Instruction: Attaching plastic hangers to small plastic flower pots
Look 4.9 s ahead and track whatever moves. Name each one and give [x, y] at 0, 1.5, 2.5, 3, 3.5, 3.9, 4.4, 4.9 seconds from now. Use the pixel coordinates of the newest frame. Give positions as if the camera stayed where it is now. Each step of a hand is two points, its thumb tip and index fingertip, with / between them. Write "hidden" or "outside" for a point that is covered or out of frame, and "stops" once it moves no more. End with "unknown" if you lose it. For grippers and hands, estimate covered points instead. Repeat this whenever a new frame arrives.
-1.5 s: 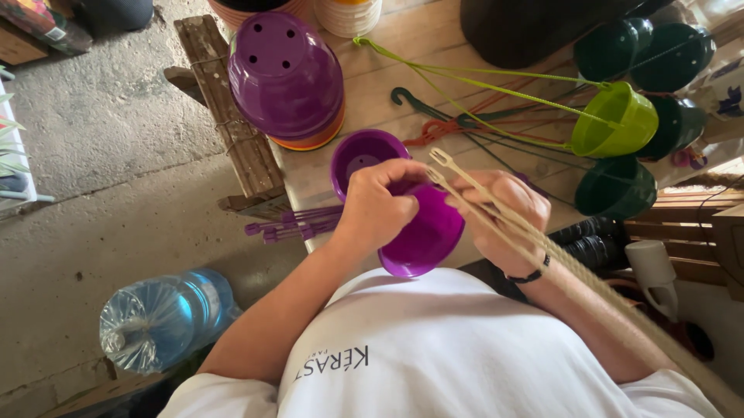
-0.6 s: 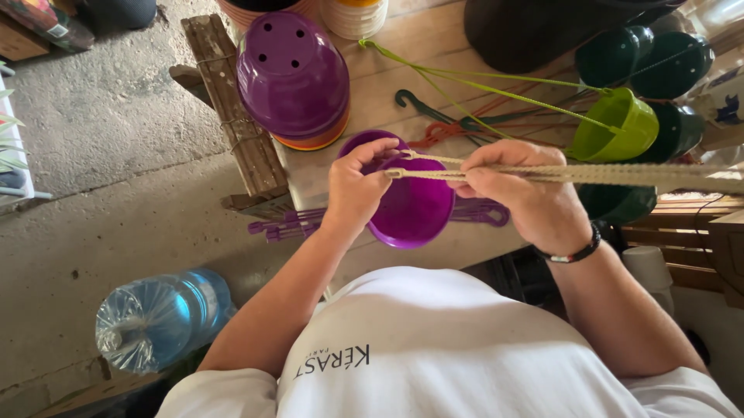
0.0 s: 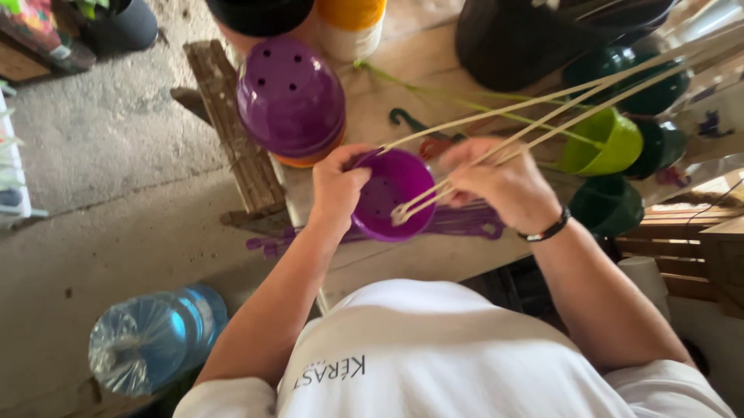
small purple plastic pot: [394, 195] [374, 190] stops
beige three-strand plastic hanger: [570, 107] [506, 46] [478, 35] [432, 73] [443, 77] [441, 79] [450, 86] [501, 40]
left hand: [370, 174]/[373, 150] [366, 193]/[369, 185] [333, 202]/[347, 202] [350, 200]/[357, 189] [383, 217]/[384, 204] [381, 216]/[381, 206] [382, 220]/[382, 213] [382, 224]/[383, 214]
right hand: [451, 178]/[442, 163] [437, 201]/[437, 197] [462, 190]/[469, 194] [441, 199]/[442, 191] [424, 187]/[423, 179] [422, 186]/[420, 178] [422, 187]/[422, 180] [443, 179]/[437, 170]

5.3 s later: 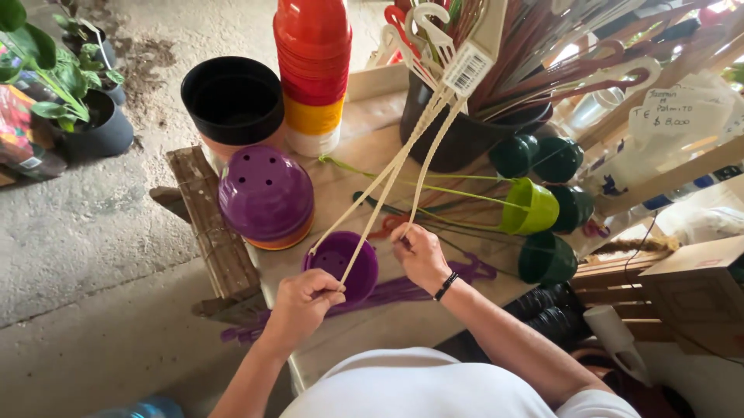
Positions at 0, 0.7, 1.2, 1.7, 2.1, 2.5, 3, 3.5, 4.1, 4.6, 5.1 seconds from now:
small purple plastic pot: [342, 266] [342, 266] [342, 266] [345, 267] [354, 268] [373, 273] [393, 334] [402, 333] [408, 335] [408, 338] [407, 342]
beige three-strand plastic hanger: [418, 137] [401, 157] [413, 175] [451, 175] [479, 203] [514, 308] [510, 392] [509, 399] [511, 394] [505, 394] [506, 399]
left hand: [343, 296]/[342, 293] [346, 298]/[343, 292] [356, 298]/[352, 296] [302, 250]/[313, 252] [341, 240]/[351, 233] [356, 248]/[362, 233] [371, 303]/[385, 281] [396, 313]/[394, 284] [399, 313]/[407, 283] [400, 320]/[413, 285] [401, 324]/[414, 289]
right hand: [400, 247]/[393, 244] [391, 258]/[389, 251] [379, 251]/[382, 245] [376, 250]/[378, 250] [381, 248]/[379, 244] [385, 243]/[387, 239] [405, 287]/[409, 284] [424, 286]/[429, 288] [427, 292]/[428, 297] [429, 294]/[428, 302] [428, 300]/[431, 307]

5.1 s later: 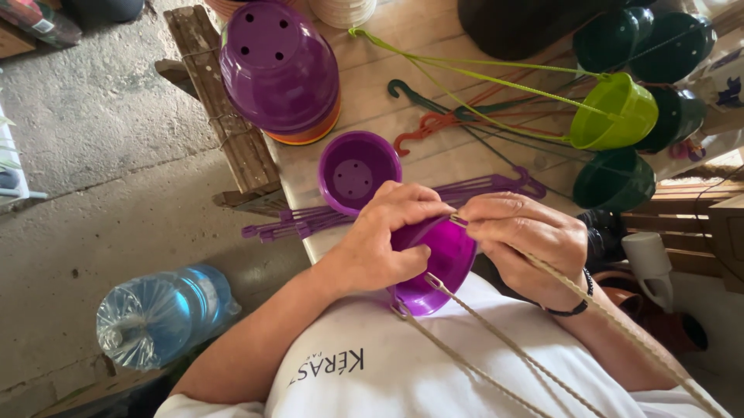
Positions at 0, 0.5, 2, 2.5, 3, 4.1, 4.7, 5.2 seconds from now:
small purple plastic pot: [431, 262] [427, 262] [411, 192] [406, 176] [420, 237] [412, 245] stops
beige three-strand plastic hanger: [552, 366] [546, 365] [600, 231] [606, 158] [616, 191] [614, 319] [597, 348] [598, 334]
left hand: [428, 250]/[451, 211] [434, 248]/[449, 213] [390, 179]/[398, 139] [380, 168]/[373, 120] [423, 181]/[428, 174] [416, 223]/[438, 188] stops
right hand: [469, 230]/[471, 240] [474, 223]/[470, 238] [432, 242]/[427, 227] [473, 163]/[470, 156] [441, 195]/[445, 179] [469, 186]/[467, 176] [466, 203]/[473, 204] [463, 201]/[475, 195]

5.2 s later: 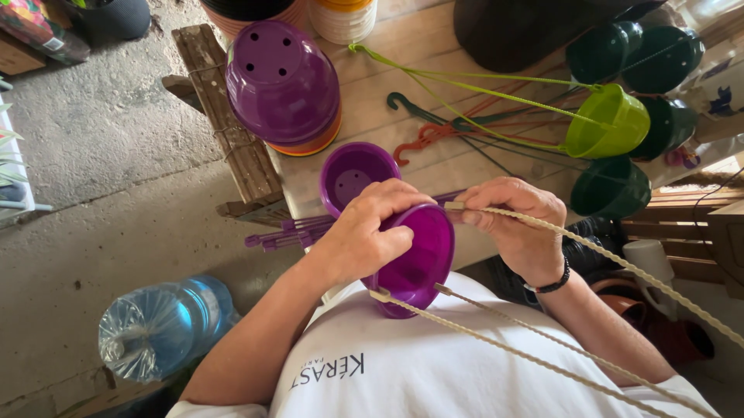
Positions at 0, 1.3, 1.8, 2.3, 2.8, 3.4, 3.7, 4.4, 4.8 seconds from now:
small purple plastic pot: [412, 258] [415, 260] [413, 259] [415, 258] [415, 263] [416, 267] [415, 269] [417, 274] [421, 273]
left hand: [413, 235]/[436, 204] [417, 234]/[444, 205] [413, 233]/[437, 203] [418, 233]/[439, 202] [414, 238]/[442, 208] [420, 244]/[442, 214] [420, 243]/[441, 213] [424, 246]/[442, 219] [427, 248]/[445, 221]
right hand: [459, 213]/[471, 207] [444, 212]/[452, 223] [443, 217]/[454, 216] [444, 214]/[456, 219] [456, 215]/[464, 226] [451, 221]/[466, 244] [454, 220]/[462, 243] [456, 230]/[458, 249] [455, 229]/[459, 245]

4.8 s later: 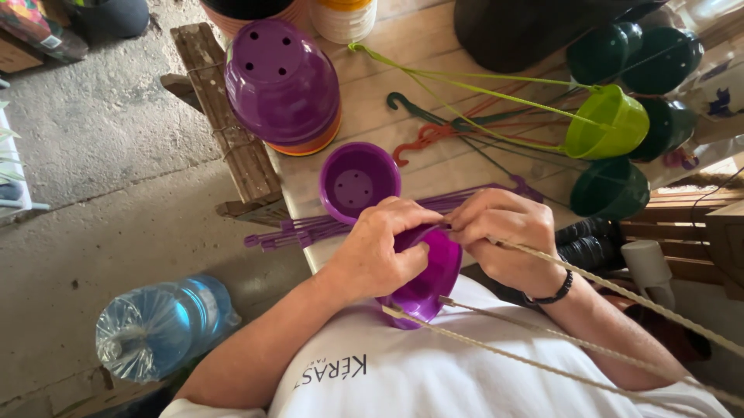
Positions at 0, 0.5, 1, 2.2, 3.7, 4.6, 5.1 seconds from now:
small purple plastic pot: [422, 274] [423, 252] [458, 220] [502, 230] [731, 67] [663, 78] [663, 78]
beige three-strand plastic hanger: [604, 346] [610, 287] [508, 61] [417, 154] [552, 68] [544, 74] [544, 74]
left hand: [427, 249]/[446, 221] [411, 222]/[432, 199] [411, 184]/[416, 173] [323, 196]/[325, 175] [343, 237]/[329, 193] [340, 232]/[323, 191] [335, 237]/[320, 191]
right hand: [456, 229]/[460, 246] [465, 212]/[465, 193] [477, 197]/[478, 180] [497, 199]/[490, 197] [630, 120]/[621, 108] [494, 212]/[497, 195] [488, 221]/[492, 211]

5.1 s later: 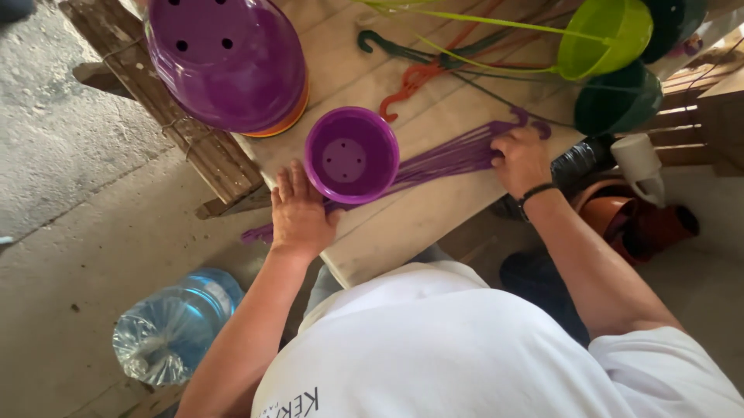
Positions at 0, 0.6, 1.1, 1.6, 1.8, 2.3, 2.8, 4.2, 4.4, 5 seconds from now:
purple three-strand plastic hanger: [416, 172] [477, 160] [529, 107] [603, 135] [601, 135] [574, 139] [572, 187] [444, 123] [450, 121] [494, 112]
left hand: [340, 218]/[311, 171] [341, 234]/[341, 232] [410, 216]/[413, 200] [435, 221]/[427, 188] [438, 217]/[428, 189] [415, 211]/[410, 191] [425, 213]/[415, 190] [250, 260]/[243, 247] [259, 254]/[255, 239] [307, 249]/[298, 240]
right hand: [493, 160]/[496, 148] [573, 122]/[577, 122] [501, 225]/[485, 184] [505, 179]/[482, 170] [509, 183]/[487, 168] [485, 244]/[470, 236] [454, 204]/[447, 190] [556, 104]/[538, 96] [549, 100]/[540, 96] [565, 88]/[563, 72]

